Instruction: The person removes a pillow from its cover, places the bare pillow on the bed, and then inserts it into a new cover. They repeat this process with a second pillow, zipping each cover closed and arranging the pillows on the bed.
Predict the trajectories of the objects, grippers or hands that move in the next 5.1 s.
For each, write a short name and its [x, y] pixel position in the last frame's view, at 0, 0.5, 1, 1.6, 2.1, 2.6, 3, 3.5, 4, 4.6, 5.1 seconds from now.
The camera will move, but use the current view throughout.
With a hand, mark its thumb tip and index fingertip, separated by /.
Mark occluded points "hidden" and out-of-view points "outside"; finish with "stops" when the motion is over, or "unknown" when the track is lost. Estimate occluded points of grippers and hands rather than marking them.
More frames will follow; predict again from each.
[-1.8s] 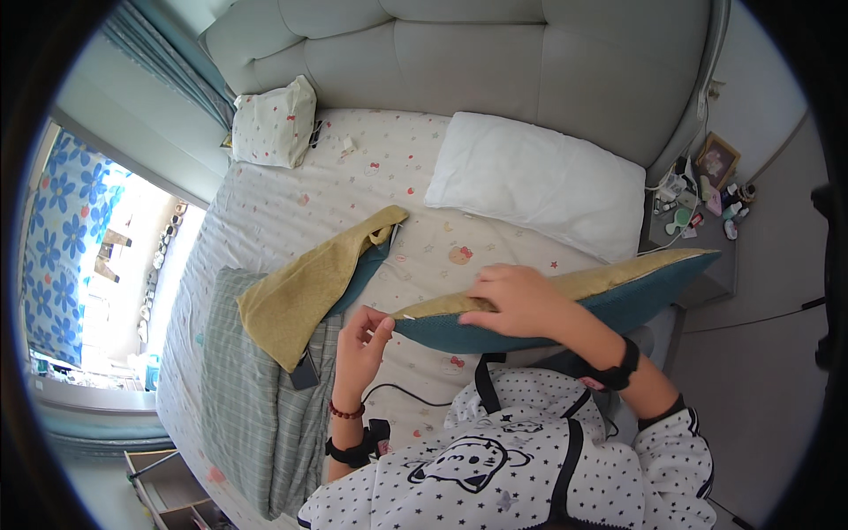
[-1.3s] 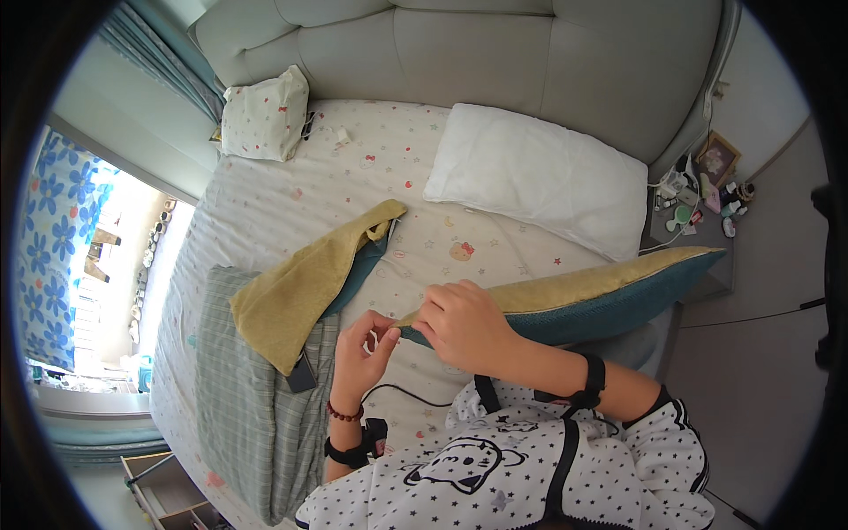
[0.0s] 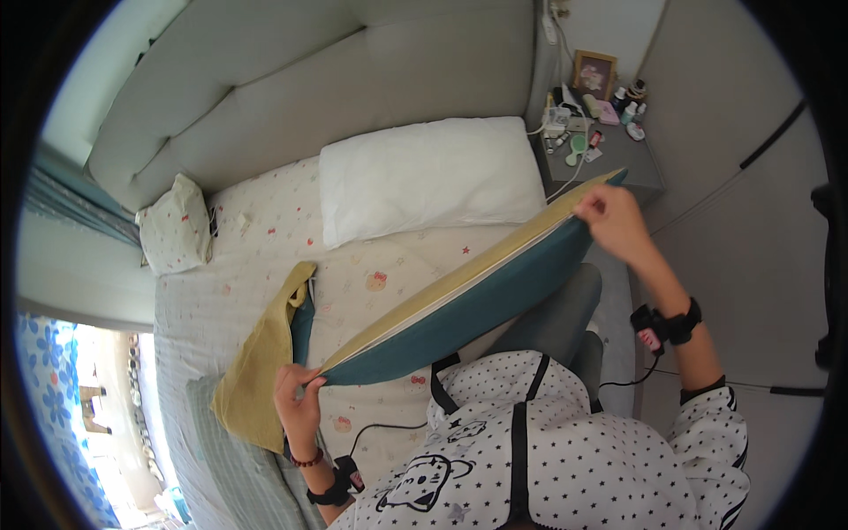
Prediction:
yellow and teal pillow cover: [464, 294] [500, 289] [507, 301] [501, 301] [504, 321] [483, 271] [455, 272] [456, 289] [475, 330] [475, 273] [491, 261]
white pillow: hidden hidden hidden [507, 296] [507, 296] [488, 304] [471, 301] [472, 312] [472, 287] [587, 223] [626, 256]
left hand: [324, 378]/[316, 376] [344, 377]/[336, 366] [423, 333]/[415, 330] [396, 288]/[385, 287] [364, 248]/[352, 245] [368, 355]/[351, 335] [338, 357]/[332, 362] [323, 355]/[319, 355] [347, 303]/[343, 306] [371, 258]/[370, 264] [406, 235]/[421, 236]
right hand: [577, 209]/[584, 210] [625, 198]/[629, 197] [531, 310]/[532, 289] [555, 333]/[560, 322] [567, 382]/[569, 374] [467, 352]/[445, 328] [398, 355]/[375, 328] [405, 343]/[375, 325] [501, 294]/[483, 269] [634, 229]/[638, 198] [674, 303]/[750, 232]

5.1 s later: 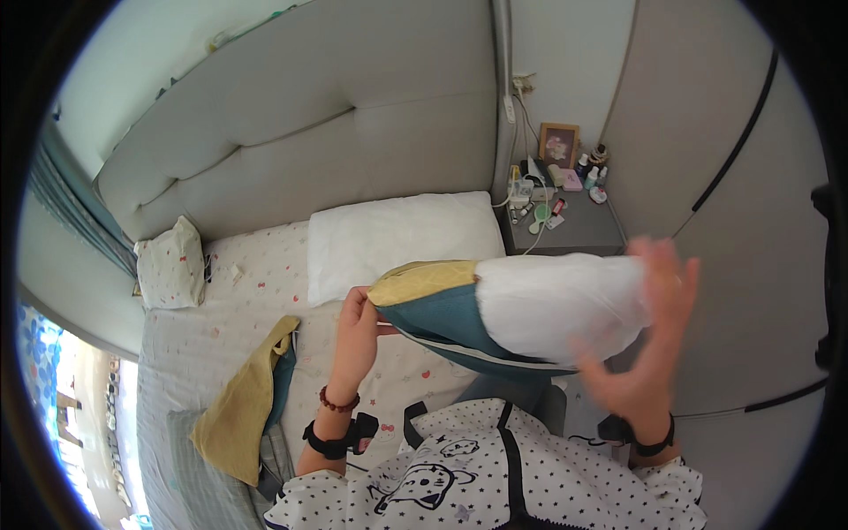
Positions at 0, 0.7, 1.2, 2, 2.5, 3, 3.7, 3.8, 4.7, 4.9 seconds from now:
yellow and teal pillow cover: [440, 314] [465, 313] [447, 319] [484, 263] [426, 280] [220, 353] [221, 434] stops
white pillow: [556, 305] [573, 333] [560, 316] [638, 233] [661, 221] [720, 229] [464, 219] [437, 243] [252, 263] [252, 263]
left hand: [374, 293]/[386, 294] [467, 332]/[463, 308] [413, 291]/[403, 294] [490, 281]/[473, 266] [381, 252]/[368, 248] [172, 369]/[163, 372] [393, 371]/[437, 337] [375, 338]/[418, 315] [249, 333]/[252, 340] [263, 394]/[233, 378]
right hand: [584, 333]/[634, 261] [536, 353]/[541, 321] [595, 331]/[611, 317] [699, 184]/[701, 187] unknown

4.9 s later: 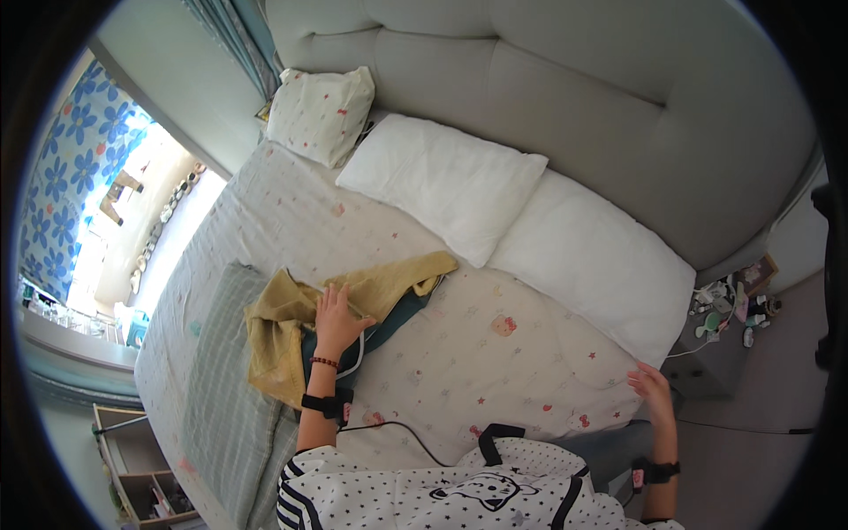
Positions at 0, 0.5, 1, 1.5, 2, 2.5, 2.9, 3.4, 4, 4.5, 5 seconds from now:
yellow and teal pillow cover: [289, 335] [295, 339] [301, 329] [298, 330] [512, 302] [744, 404] hidden [709, 372] [618, 333] [675, 358] [753, 421]
left hand: [372, 321]/[345, 284] [371, 362]/[338, 317] [363, 343]/[351, 330] [362, 343]/[353, 340] [400, 284]/[423, 256] [663, 229]/[661, 203] [637, 393]/[646, 349] [543, 261]/[536, 282] [541, 341]/[528, 332] [677, 343]/[686, 315] [795, 370]/[812, 334]
right hand: [642, 373]/[638, 365] [659, 383]/[655, 374] unknown

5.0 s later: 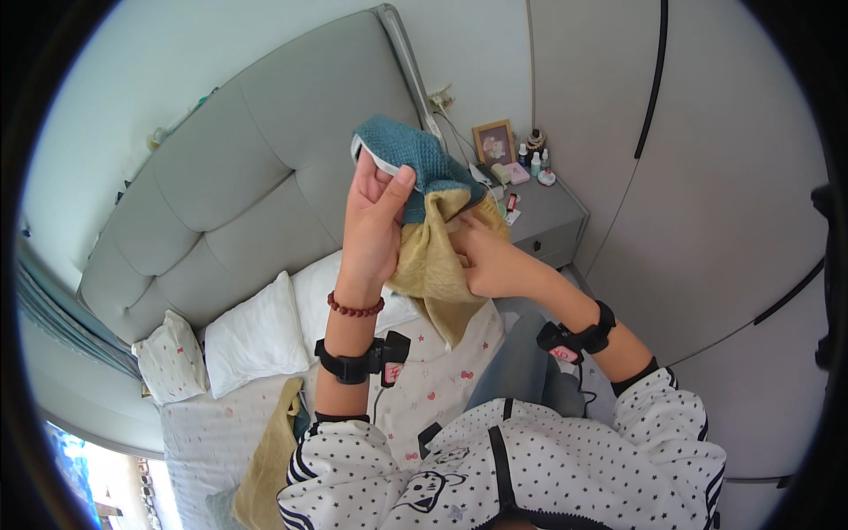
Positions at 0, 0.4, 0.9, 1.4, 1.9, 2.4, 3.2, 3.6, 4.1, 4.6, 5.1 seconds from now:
yellow and teal pillow cover: [435, 232] [421, 255] [446, 236] [384, 228] [380, 315] [392, 332] stops
left hand: [401, 169]/[394, 135] [267, 214]/[279, 195] [283, 235]/[301, 219] [195, 262]/[204, 238] [323, 252]/[300, 249] [380, 307]/[365, 284] [369, 310]/[361, 289] [366, 313]/[355, 292] [365, 315]/[355, 293] unknown
right hand: [444, 268]/[434, 257] [549, 139]/[528, 142] [507, 97]/[498, 103] [510, 78]/[494, 96] [449, 198]/[454, 196] [398, 314]/[389, 290] [488, 288]/[494, 259] [520, 276]/[537, 259] [507, 294]/[523, 277] [397, 264]/[396, 255] [548, 254]/[546, 254]

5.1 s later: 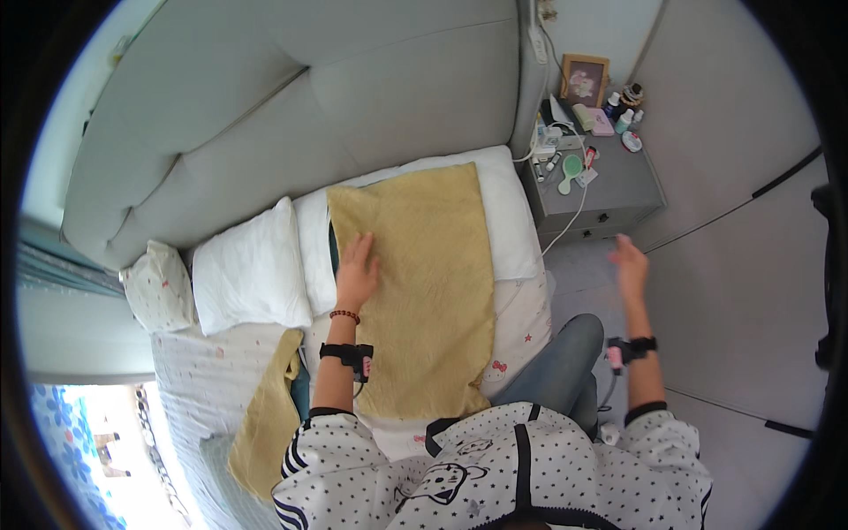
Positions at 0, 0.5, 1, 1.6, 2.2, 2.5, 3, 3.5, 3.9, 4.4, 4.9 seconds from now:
yellow and teal pillow cover: [417, 291] [422, 294] [503, 360] [581, 359] [549, 384] [556, 387] [569, 393] [561, 384] [548, 376] [422, 314] [440, 307]
left hand: [374, 259]/[365, 228] [375, 248]/[362, 237] [489, 390]/[483, 360] [454, 400]/[446, 385] [524, 436]/[513, 420] [537, 445]/[529, 436] [560, 466]/[561, 463] [566, 484]/[558, 491] [252, 464]/[228, 441] [169, 324]/[176, 318] [324, 440]/[289, 425]
right hand: [620, 243]/[616, 239] [648, 307]/[655, 280] [597, 329]/[596, 303] [736, 318]/[734, 311] [534, 447]/[545, 432] [559, 435]/[568, 435] [596, 425]/[597, 426] [659, 372]/[653, 377] [718, 358]/[712, 362] [609, 125]/[612, 134] [470, 351]/[457, 319]

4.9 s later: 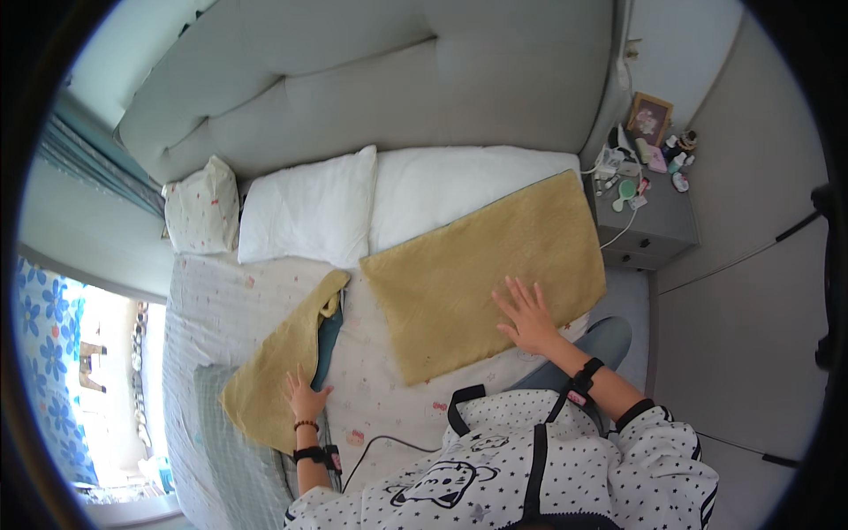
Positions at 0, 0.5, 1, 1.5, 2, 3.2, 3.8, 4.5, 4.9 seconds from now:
yellow and teal pillow cover: [281, 364] [294, 346] [283, 339] [417, 308] [540, 323] [594, 361] [608, 384] [620, 380] [611, 379]
left hand: [329, 390]/[297, 368] [259, 354]/[259, 360] [122, 354]/[132, 331] [204, 236]/[226, 217] [509, 360]/[515, 331] [595, 307]/[623, 300] [623, 366]/[614, 359] [614, 359]/[616, 354] [607, 349]/[595, 356]
right hand: [503, 324]/[499, 291] [513, 326]/[505, 297] [452, 355]/[457, 261] [548, 319]/[562, 282] [606, 287]/[632, 277] [598, 338]/[606, 301] [651, 366]/[656, 351] [638, 372]/[653, 356] [622, 371]/[640, 355]

